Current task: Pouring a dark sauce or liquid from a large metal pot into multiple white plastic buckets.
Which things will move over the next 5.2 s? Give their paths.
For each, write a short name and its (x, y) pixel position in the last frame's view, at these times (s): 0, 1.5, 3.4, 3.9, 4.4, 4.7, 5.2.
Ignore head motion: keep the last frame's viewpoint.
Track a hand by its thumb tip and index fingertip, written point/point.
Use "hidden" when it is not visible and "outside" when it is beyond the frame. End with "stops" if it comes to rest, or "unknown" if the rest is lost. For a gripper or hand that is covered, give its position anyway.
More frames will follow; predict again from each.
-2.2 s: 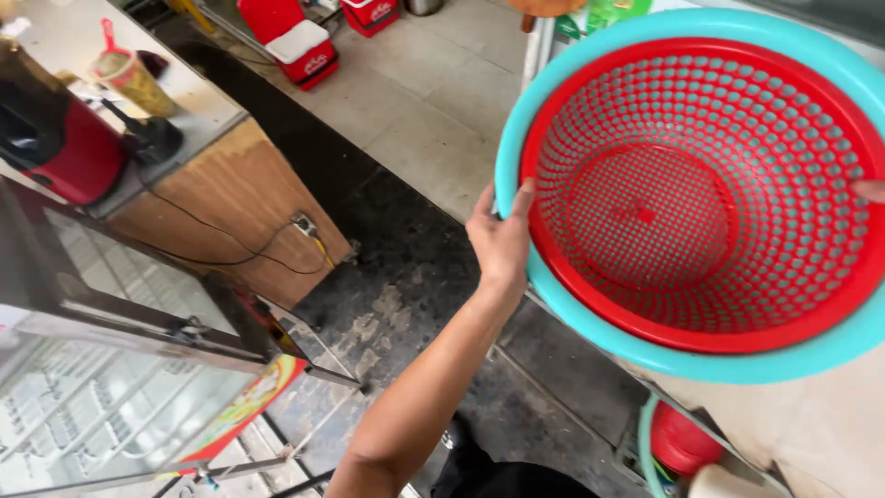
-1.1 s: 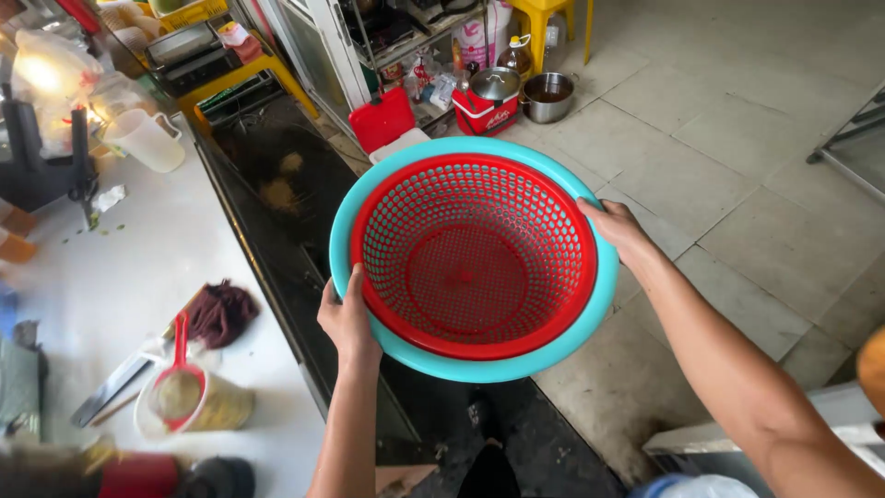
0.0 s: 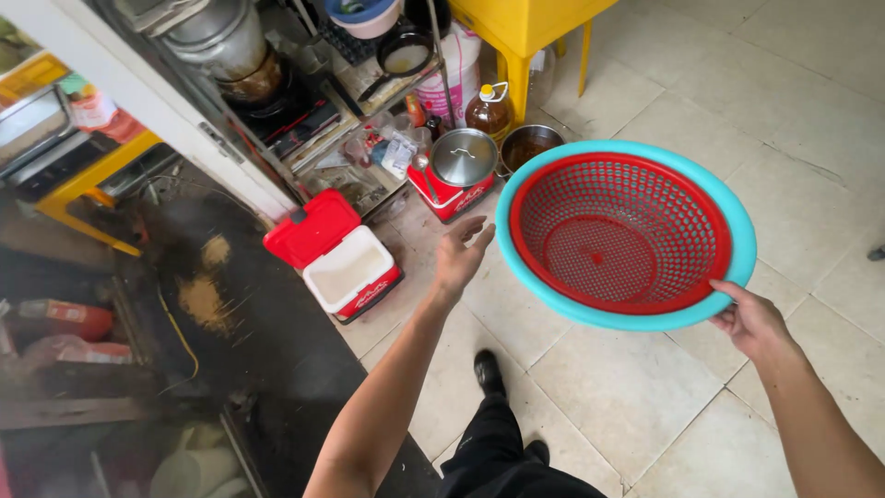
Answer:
red colander in turquoise basin: (624, 235) (488, 157) stops
white plastic bucket with label: hidden hidden outside outside (155, 9) (204, 100) (277, 206)
white plastic bucket with label: hidden hidden outside outside outside outside (259, 136)
stack of nested white plastic buckets: hidden hidden outside outside outside outside (231, 62)
left hand: (492, 228)/(482, 216) (558, 136)/(557, 143) outside outside outside (96, 53)/(158, 11) (219, 109)/(254, 106)
right hand: (711, 282)/(709, 283) (604, 230)/(605, 227) unknown

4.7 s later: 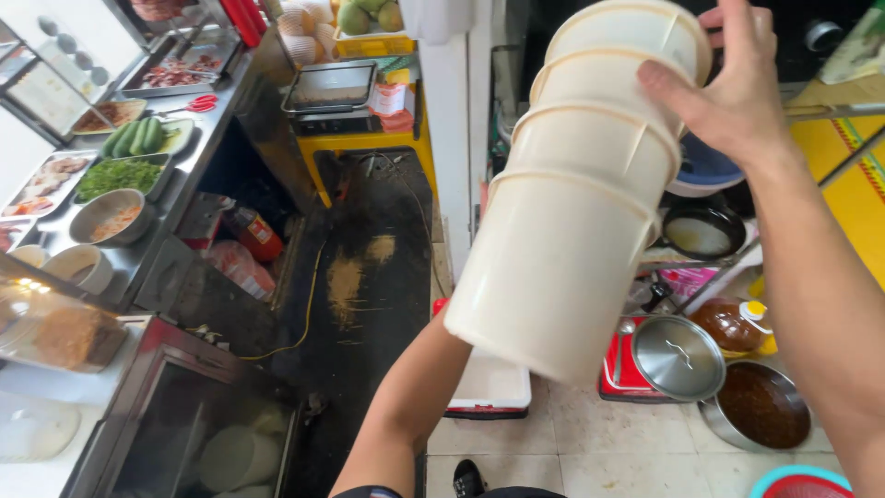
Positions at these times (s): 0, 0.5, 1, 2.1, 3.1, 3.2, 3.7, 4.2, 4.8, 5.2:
white plastic bucket with label: (550, 277) (531, 416) (500, 387) (495, 410) (510, 409) (506, 410) (513, 410) (523, 413) (522, 404) (524, 405)
white plastic bucket with label: (588, 159) (559, 317) (531, 324) (531, 366) (608, 277) (610, 279) (612, 291) (611, 296) (601, 286) (592, 284)
stack of nested white plastic buckets: (622, 69) (588, 227) (572, 239) (593, 279) (708, 177) (709, 168) (660, 174) (624, 187) (616, 181) (610, 183)
left hand: (483, 168)/(575, 166) (526, 239)/(555, 249) (555, 266)/(572, 262) (566, 272)/(583, 271) (515, 239)/(573, 255) (525, 246)/(576, 260) (542, 252)/(556, 226) (576, 255)/(557, 219) (592, 263)/(551, 206) (598, 263)/(548, 206)
right hand: (641, 82)/(693, 10) (618, 188)/(633, 200) (610, 233)/(606, 223) (665, 288)/(664, 285) (793, 161)/(805, 168) (787, 147)/(812, 165) (699, 152)/(704, 159) (630, 184)/(648, 184) (620, 185)/(650, 184) (608, 187)/(649, 184)

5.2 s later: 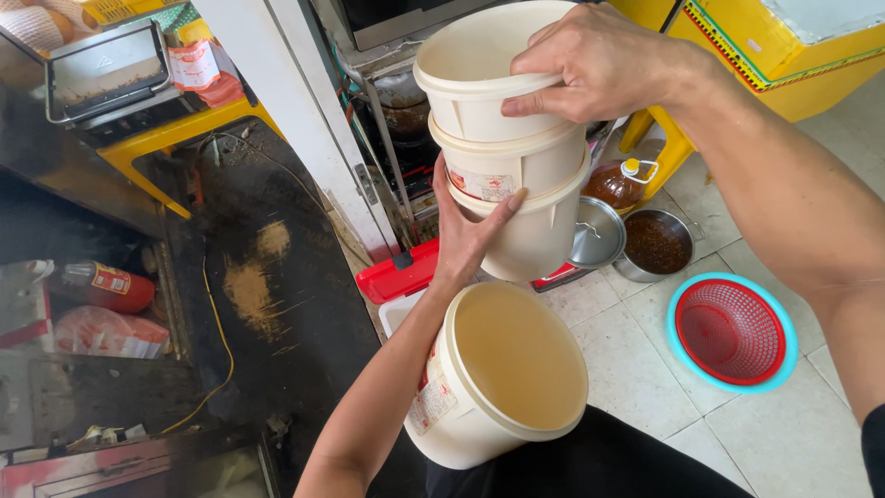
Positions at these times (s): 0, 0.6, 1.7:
right hand: (509, 113)/(551, 96) (504, 129)/(534, 109) (500, 127)/(534, 110)

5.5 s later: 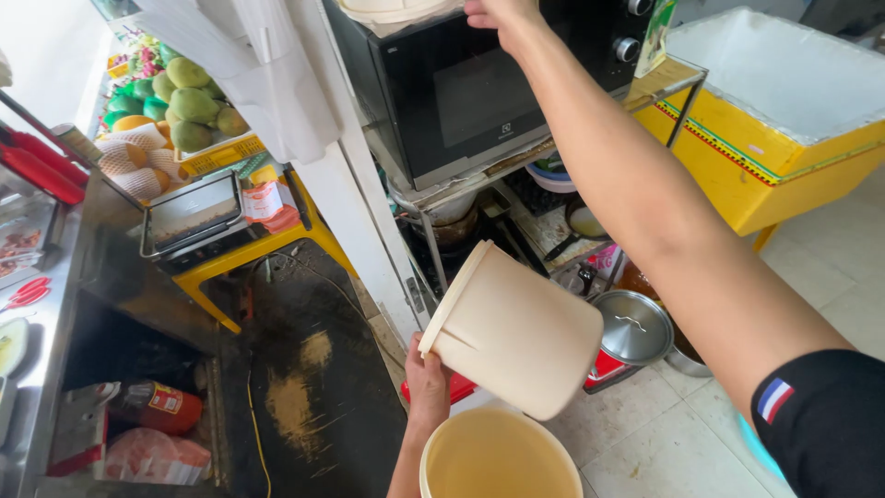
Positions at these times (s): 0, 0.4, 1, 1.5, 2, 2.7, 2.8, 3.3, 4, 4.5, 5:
white plastic bucket with label: (498, 459) (563, 489) outside outside outside (855, 334) (849, 343) (823, 328) (823, 328) hidden hidden
white plastic bucket with label: (512, 332) (583, 274) (850, 273) (764, 197) (751, 233) (825, 344) (817, 360) (794, 366) (794, 366) hidden hidden
left hand: (430, 354)/(443, 332) (534, 305)/(518, 310) (790, 265)/(757, 267) (748, 221)/(717, 219) (749, 264)/(719, 258) (832, 384)/(813, 374) (821, 399)/(804, 389) (796, 399)/(783, 389) (728, 383)/(720, 385) (599, 465)/(593, 452) outside

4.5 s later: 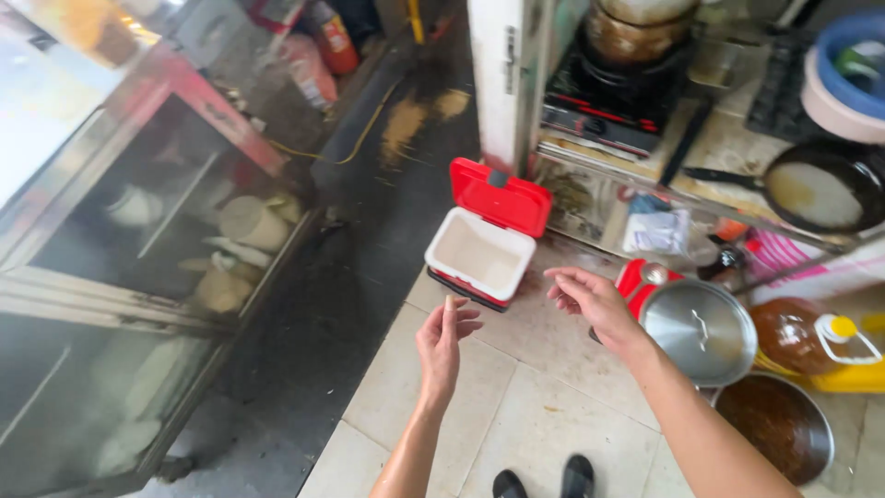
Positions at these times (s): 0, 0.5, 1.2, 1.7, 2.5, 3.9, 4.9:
left hand: (452, 305)/(468, 302) (141, 191)/(174, 188) outside outside (158, 6)/(175, 24) outside/(141, 5) outside
right hand: (563, 278)/(548, 276) (346, 113)/(367, 130) outside outside outside outside outside

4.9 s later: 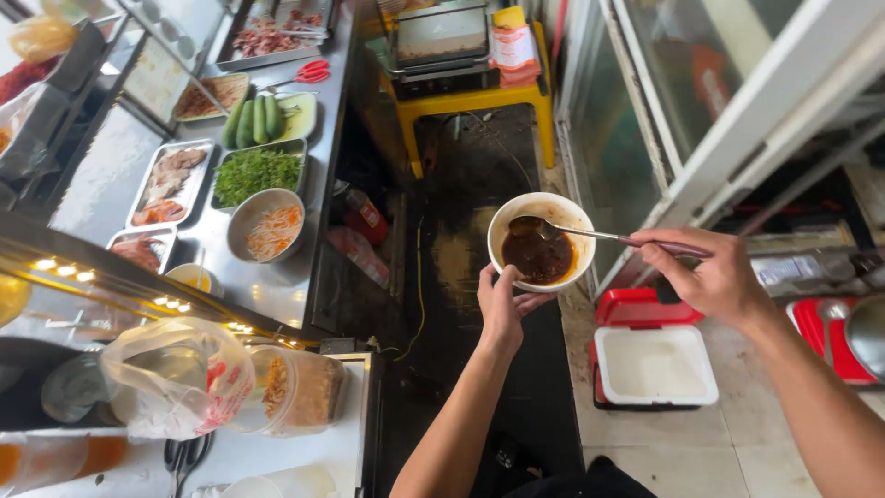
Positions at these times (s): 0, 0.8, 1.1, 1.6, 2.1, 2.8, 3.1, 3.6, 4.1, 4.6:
white sauce bowl: (541, 242) outside outside outside outside outside outside outside outside outside
metal ladle: (597, 235) outside outside outside outside outside outside outside outside outside
left hand: (518, 271)/(506, 258) outside outside outside outside outside outside outside outside outside
right hand: (646, 249)/(638, 234) outside outside outside outside outside outside outside outside outside

